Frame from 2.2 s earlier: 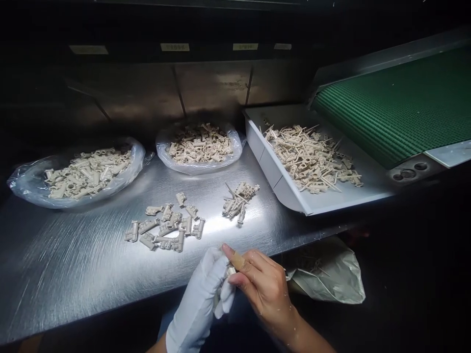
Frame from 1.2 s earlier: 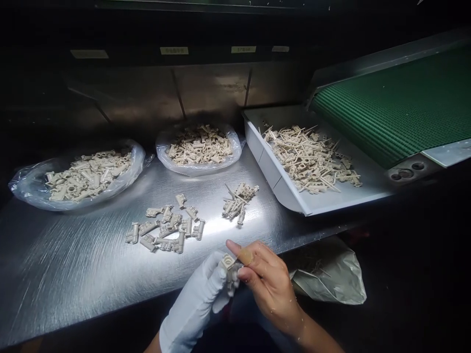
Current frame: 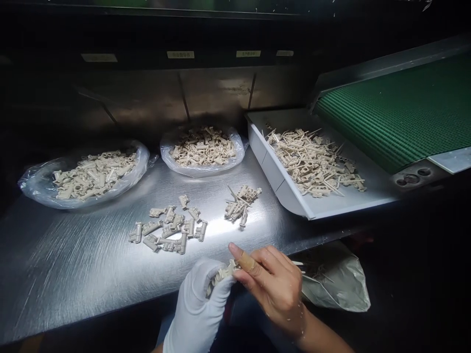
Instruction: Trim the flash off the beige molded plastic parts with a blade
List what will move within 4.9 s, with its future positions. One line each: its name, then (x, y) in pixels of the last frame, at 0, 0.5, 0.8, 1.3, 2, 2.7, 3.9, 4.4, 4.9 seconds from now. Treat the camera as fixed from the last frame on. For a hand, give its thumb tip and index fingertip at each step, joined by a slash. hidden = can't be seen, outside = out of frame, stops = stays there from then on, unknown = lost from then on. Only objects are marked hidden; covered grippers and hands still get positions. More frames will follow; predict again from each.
white-handled trimming blade with tweezers: (261, 266) (258, 271) (252, 271) (254, 272) (246, 277) (254, 271) (251, 276) (248, 276) (271, 259)
beige molded plastic part: (224, 273) (225, 275) (224, 283) (223, 283) (216, 277) (220, 277) (214, 280) stops
left hand: (229, 273)/(230, 282) (229, 276)/(228, 288) (228, 267)/(222, 304) (236, 280)/(222, 304) (219, 272)/(223, 291) (221, 277)/(227, 289) (215, 278)/(223, 290) (215, 274)/(214, 301) (221, 273)/(221, 288)
right hand: (239, 271)/(229, 245) (240, 275)/(229, 245) (238, 278)/(226, 246) (237, 274)/(223, 252) (241, 280)/(222, 264) (237, 271)/(245, 270) (235, 277)/(242, 276) (236, 282)/(238, 278) (265, 273)/(240, 270)

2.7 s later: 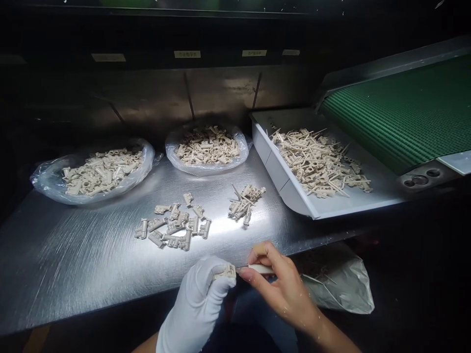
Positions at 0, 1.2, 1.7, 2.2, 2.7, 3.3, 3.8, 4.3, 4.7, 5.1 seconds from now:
white-handled trimming blade with tweezers: (259, 269) (256, 273) (254, 273) (277, 256) (258, 269) (258, 265) (259, 270) (258, 269) (256, 268) (264, 264)
beige molded plastic part: (225, 274) (219, 277) (219, 275) (220, 275) (226, 276) (219, 263) (222, 270) stops
left hand: (226, 274)/(232, 285) (221, 274)/(228, 286) (221, 270)/(220, 296) (226, 270)/(226, 285) unknown
right hand: (242, 268)/(250, 267) (241, 274)/(248, 273) (242, 278)/(244, 275) (272, 270)/(246, 267) (230, 278)/(230, 271) (246, 261)/(232, 239) (239, 269)/(231, 243) (238, 272)/(229, 244) (238, 275)/(228, 246) (246, 265)/(237, 267)

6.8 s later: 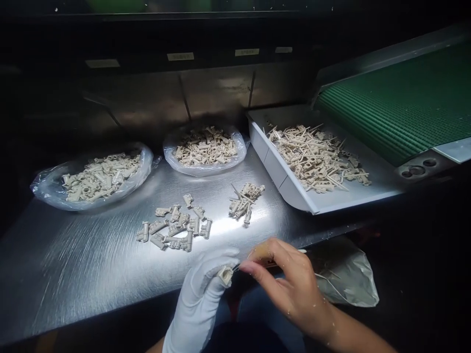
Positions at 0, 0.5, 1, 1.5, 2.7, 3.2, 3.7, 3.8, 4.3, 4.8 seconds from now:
white-handled trimming blade with tweezers: (269, 260) (263, 262) (271, 255) (267, 274) (260, 268) (252, 271) (251, 267) (251, 265) (249, 262) (255, 269)
beige molded plastic part: (224, 276) (222, 278) (221, 270) (224, 266) (169, 215) stops
beige molded plastic part: hidden hidden hidden hidden (226, 263) (224, 262) (225, 261) (225, 261) (229, 270) (231, 282)
left hand: (222, 270)/(231, 259) (222, 276)/(231, 270) (217, 269)/(229, 261) (222, 265)/(233, 267) (228, 257)/(232, 241) (227, 251)/(232, 277) unknown
right hand: (246, 261)/(250, 268) (242, 269)/(247, 277) (244, 260)/(251, 258) (248, 281)/(238, 289) (229, 271)/(230, 270) (232, 276)/(219, 242) (228, 280)/(219, 240) (227, 280)/(219, 239) (241, 266)/(226, 238) (235, 281)/(222, 251)

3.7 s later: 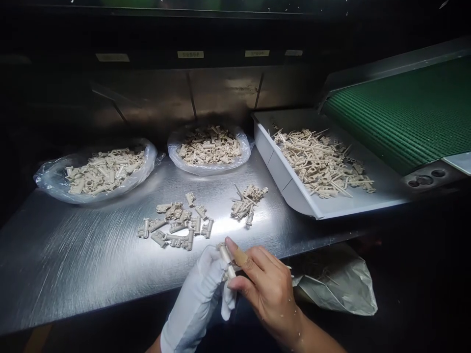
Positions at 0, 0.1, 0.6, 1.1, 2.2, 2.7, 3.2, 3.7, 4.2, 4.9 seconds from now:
white-handled trimming blade with tweezers: (256, 270) (256, 268) (254, 264) (260, 272) (262, 268) (263, 266) (257, 268) (260, 267) (268, 256) (297, 255)
beige molded plastic part: (228, 263) (228, 262) (232, 271) (234, 283) (229, 269) (227, 270) (231, 273) (225, 280) (218, 265) (221, 267)
right hand: (233, 282)/(223, 241) (232, 282)/(223, 240) (246, 268)/(231, 240) (240, 283)/(227, 252) (243, 269)/(233, 246) (240, 270)/(229, 246) (242, 272)/(230, 242) (240, 274)/(226, 250) (245, 262)/(230, 238) (252, 262)/(253, 278)

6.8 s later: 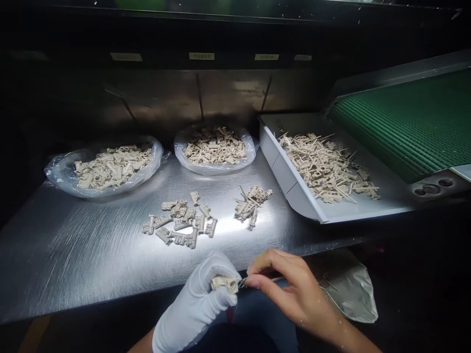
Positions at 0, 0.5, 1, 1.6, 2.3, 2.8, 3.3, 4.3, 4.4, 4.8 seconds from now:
white-handled trimming blade with tweezers: (269, 275) (254, 271) (255, 271) (261, 275) (264, 270) (261, 266) (265, 274) (264, 259) (260, 270) (265, 255)
beige molded plastic part: (224, 284) (220, 270) (221, 277) (222, 277) (224, 275) (225, 270) (232, 274) (229, 268) (230, 268) (232, 270)
left hand: (234, 283)/(233, 294) (225, 265)/(233, 281) (226, 271)/(233, 284) (226, 272)/(231, 286) (226, 271)/(230, 286) (227, 269)/(236, 273) (231, 260)/(241, 292) (225, 258)/(235, 288) unknown
right hand: (249, 277)/(250, 281) (246, 275)/(227, 253) (241, 273)/(246, 262) (243, 275)/(252, 276) (242, 271)/(255, 273) (243, 269)/(250, 266) (234, 276)/(229, 265) (248, 262)/(244, 251) (238, 278)/(232, 259) (260, 250)/(253, 246)

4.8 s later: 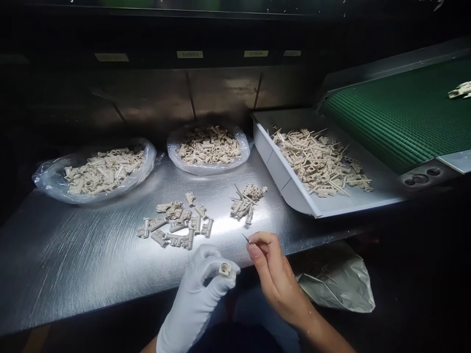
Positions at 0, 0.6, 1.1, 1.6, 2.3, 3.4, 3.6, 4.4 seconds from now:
white-handled trimming blade with tweezers: (259, 252) (254, 266) (255, 267) (254, 267) (256, 269) (262, 262) (260, 262) (261, 271)
beige molded plastic part: (227, 270) (218, 266) (220, 269) (222, 272) (222, 270) (221, 277) (223, 279) (230, 283)
left hand: (232, 271)/(234, 279) (222, 265)/(228, 269) (225, 268)/(228, 272) (226, 270)/(230, 276) (230, 269)/(228, 291) (222, 271)/(233, 285) (224, 272)/(232, 291) (227, 276)/(233, 302)
right hand: (254, 248)/(247, 244) (237, 267)/(226, 239) (237, 269)/(226, 243) (237, 272)/(227, 245) (239, 279)/(225, 254) (248, 262)/(245, 265) (246, 265)/(247, 270) (242, 267)/(244, 278)

